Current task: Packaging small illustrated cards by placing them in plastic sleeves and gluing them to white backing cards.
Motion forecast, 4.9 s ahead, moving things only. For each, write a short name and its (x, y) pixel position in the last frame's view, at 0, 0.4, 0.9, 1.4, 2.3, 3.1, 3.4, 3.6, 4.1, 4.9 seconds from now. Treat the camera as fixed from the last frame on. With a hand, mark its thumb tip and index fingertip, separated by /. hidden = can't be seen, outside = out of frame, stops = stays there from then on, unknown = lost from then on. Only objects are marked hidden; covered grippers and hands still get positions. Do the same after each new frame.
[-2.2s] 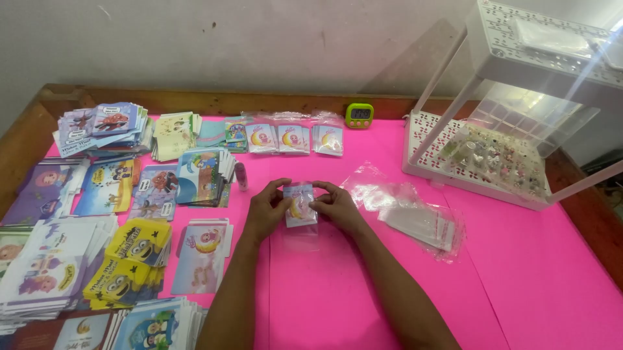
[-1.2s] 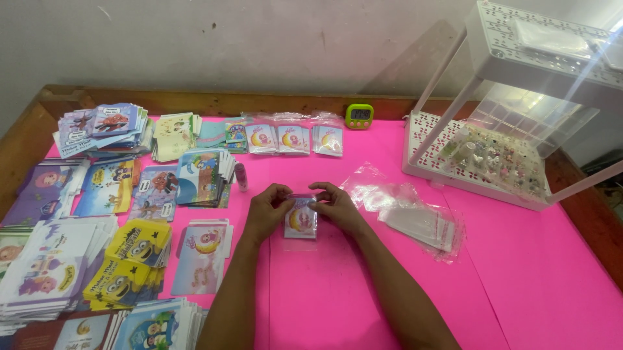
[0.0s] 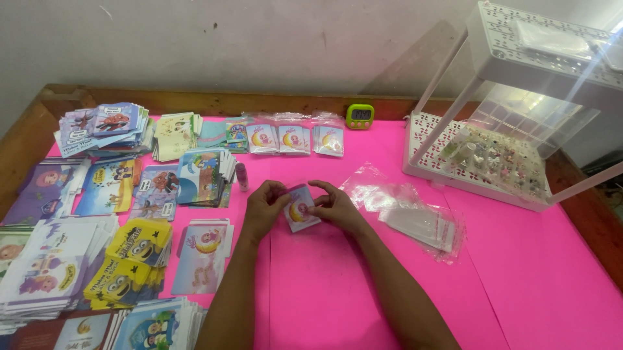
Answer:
moon-print card in clear plastic sleeve: (301, 208) (302, 213) (303, 215) (304, 215) (303, 195) (329, 139) (329, 141) (328, 139) stops
left hand: (290, 196)/(287, 189) (289, 196)/(289, 191) (291, 198)/(293, 191) (295, 198)/(295, 195) (289, 197)/(279, 172) (285, 195)/(279, 172) (285, 195)/(282, 175) stops
right hand: (308, 215)/(306, 184) (306, 214)/(303, 190) (306, 213)/(305, 190) (307, 212)/(305, 189) (312, 200)/(315, 190) (322, 179)/(335, 153) (326, 171)/(336, 146) (328, 165)/(336, 142) (323, 157)/(329, 139) (324, 143)/(338, 134)

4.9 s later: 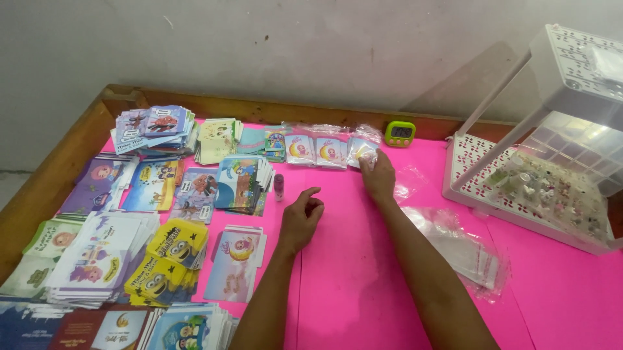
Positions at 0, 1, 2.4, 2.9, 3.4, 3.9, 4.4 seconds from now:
left hand: (321, 209)/(321, 191) (321, 209)/(321, 191) (323, 209)/(322, 191) (321, 209)/(321, 192) (322, 209)/(323, 193) (323, 215)/(328, 207) (259, 232)/(261, 227)
right hand: (361, 158)/(376, 150) (366, 143)/(390, 143) (351, 159)/(353, 154) (339, 181)/(340, 170) (343, 200)/(341, 194) (334, 232)/(329, 228) (330, 238)/(327, 233)

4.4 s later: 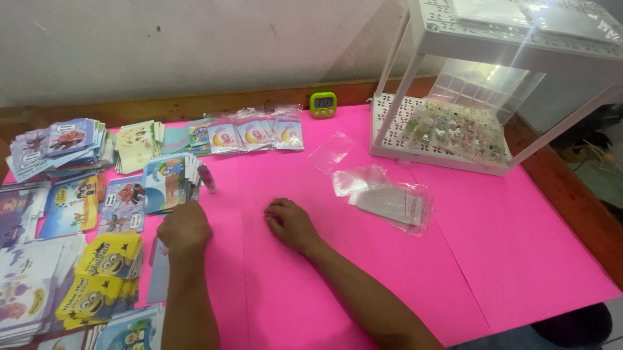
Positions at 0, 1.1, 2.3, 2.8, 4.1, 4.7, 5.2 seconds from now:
moon-print card with white back: (160, 272) (216, 257) (267, 216) stops
purple glue stick: (207, 179) (207, 179) (207, 179) (207, 180) (240, 187) stops
left hand: (195, 228)/(198, 223) (233, 220)/(233, 208) (237, 192)/(236, 188) (228, 191)/(222, 183) (244, 188)/(239, 179) (246, 187)/(239, 175) (244, 186)/(238, 173)
right hand: (269, 218)/(265, 214) (269, 217)/(265, 211) (272, 212)/(282, 190) (249, 242)/(248, 213) (265, 224)/(263, 203) (262, 224)/(274, 196) (273, 218)/(275, 197)

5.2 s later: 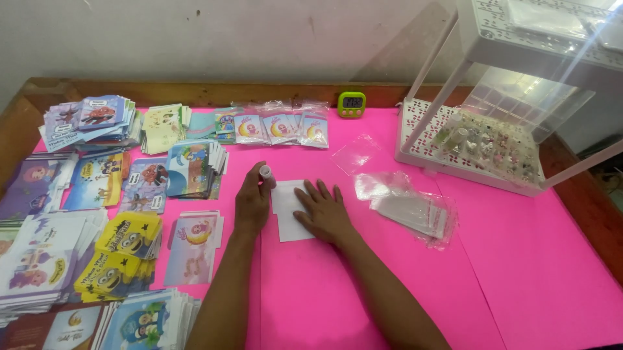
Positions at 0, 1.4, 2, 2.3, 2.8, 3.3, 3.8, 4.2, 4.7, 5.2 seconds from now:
purple glue stick: (267, 176) (275, 180) (275, 187) (275, 193) (277, 195) (266, 181) (271, 176) (279, 171) (296, 170) (302, 169)
left hand: (269, 176)/(264, 163) (275, 180)/(276, 169) (278, 188)/(276, 176) (278, 193)/(278, 185) (279, 195)/(279, 189) (265, 180)/(266, 176) (273, 175)/(271, 169) (281, 172)/(278, 162) (297, 169)/(296, 161) (308, 172)/(304, 161)

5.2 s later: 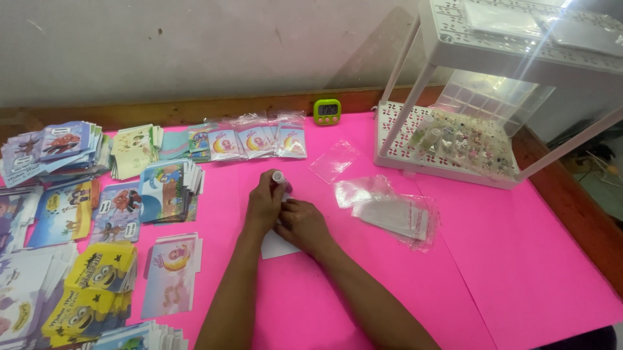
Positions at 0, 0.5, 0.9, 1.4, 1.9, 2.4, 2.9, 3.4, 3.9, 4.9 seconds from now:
purple glue stick: (279, 182) (270, 181) (261, 175) stops
left hand: (286, 184)/(282, 173) (265, 192)/(265, 170) (263, 186)/(247, 159) (265, 190)/(250, 166) (239, 207)/(240, 188) (247, 211)/(245, 188) (253, 206)/(247, 188) (256, 211)/(255, 189) (260, 223)/(261, 195) (261, 222)/(265, 203)
right hand: (272, 223)/(279, 220) (273, 223)/(277, 211) (273, 225)/(282, 189) (273, 224)/(281, 189) (272, 226)/(278, 194) stops

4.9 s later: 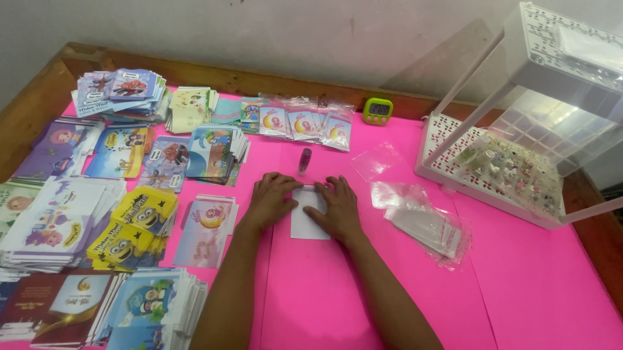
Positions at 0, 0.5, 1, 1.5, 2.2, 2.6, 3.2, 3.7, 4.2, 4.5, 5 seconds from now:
moon-print card with white back: (310, 212) (309, 213) (309, 213) (310, 211) (312, 209) (314, 203) (310, 197) (309, 196) (308, 196) (309, 201) (319, 198)
left hand: (295, 204)/(302, 187) (295, 203)/(306, 196) (293, 202)/(305, 193) (290, 204)/(303, 192) (299, 218)/(304, 205) (301, 213)/(300, 208) (296, 205)/(299, 170) (296, 198)/(300, 181) (291, 195)/(297, 174) (290, 198)/(293, 164) (310, 194)/(308, 176)
right hand: (306, 208)/(315, 184) (305, 206)/(310, 188) (304, 242)/(311, 191) (305, 230)/(308, 193) (310, 210)/(307, 195) (324, 194)/(309, 187) (322, 202)/(331, 172) (312, 206)/(317, 187) (322, 202)/(321, 181) (324, 202)/(326, 178) (335, 194)/(335, 196)

